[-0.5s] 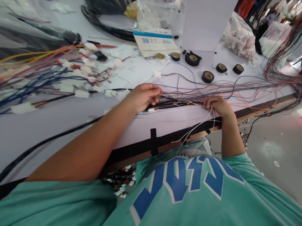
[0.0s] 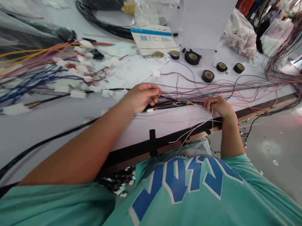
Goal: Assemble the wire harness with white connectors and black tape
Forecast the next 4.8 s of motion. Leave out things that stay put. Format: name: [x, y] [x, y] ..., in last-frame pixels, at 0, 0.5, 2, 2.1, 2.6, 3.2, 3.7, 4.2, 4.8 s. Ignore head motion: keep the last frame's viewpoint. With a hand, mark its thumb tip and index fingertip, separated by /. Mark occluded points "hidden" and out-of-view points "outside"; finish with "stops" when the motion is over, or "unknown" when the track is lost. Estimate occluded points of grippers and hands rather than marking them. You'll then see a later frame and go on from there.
white and teal connector with thin wires: hidden hidden [154, 87] [154, 88] [154, 88] [154, 90] [155, 93] [154, 88] [151, 89]
thin white wire: [198, 125] [189, 129] [163, 87] [162, 86] [161, 85] [161, 87] [162, 92] [168, 88] [163, 88]
left hand: [161, 93]/[159, 92] [162, 92]/[160, 91] [155, 80]/[156, 88] [155, 80]/[156, 87] [156, 82]/[156, 88] [158, 82]/[157, 91] [162, 85]/[157, 92] [156, 80]/[157, 85] [153, 83]/[153, 87]
right hand: [210, 109]/[208, 111] [208, 109]/[207, 111] [159, 90]/[157, 92] [164, 91]/[163, 94] [165, 92]/[164, 95] [164, 93]/[163, 96] [162, 94]/[161, 98] [184, 79]/[181, 81] [186, 99]/[185, 104]

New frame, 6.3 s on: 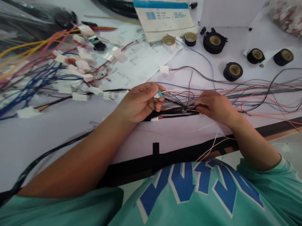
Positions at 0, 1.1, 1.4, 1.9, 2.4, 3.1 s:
white and teal connector with thin wires: [159, 94] [160, 95] [159, 98] [166, 108] [163, 95] [163, 95]
thin white wire: [172, 92] [172, 91] [180, 95] [187, 101] [186, 91] [186, 91]
black sleeved wire harness: [159, 114] [159, 114] [159, 114] [159, 114] [159, 114] [161, 108]
left hand: [167, 88]/[163, 91] [168, 88]/[164, 92] [172, 103]/[168, 99] [171, 109]/[172, 106] [170, 109]/[164, 88] [171, 108]/[170, 110]
right hand: [197, 106]/[195, 110] [199, 103]/[198, 108] [204, 110]/[200, 114] [206, 106]/[207, 111] [215, 98]/[204, 101] [203, 104]/[197, 106]

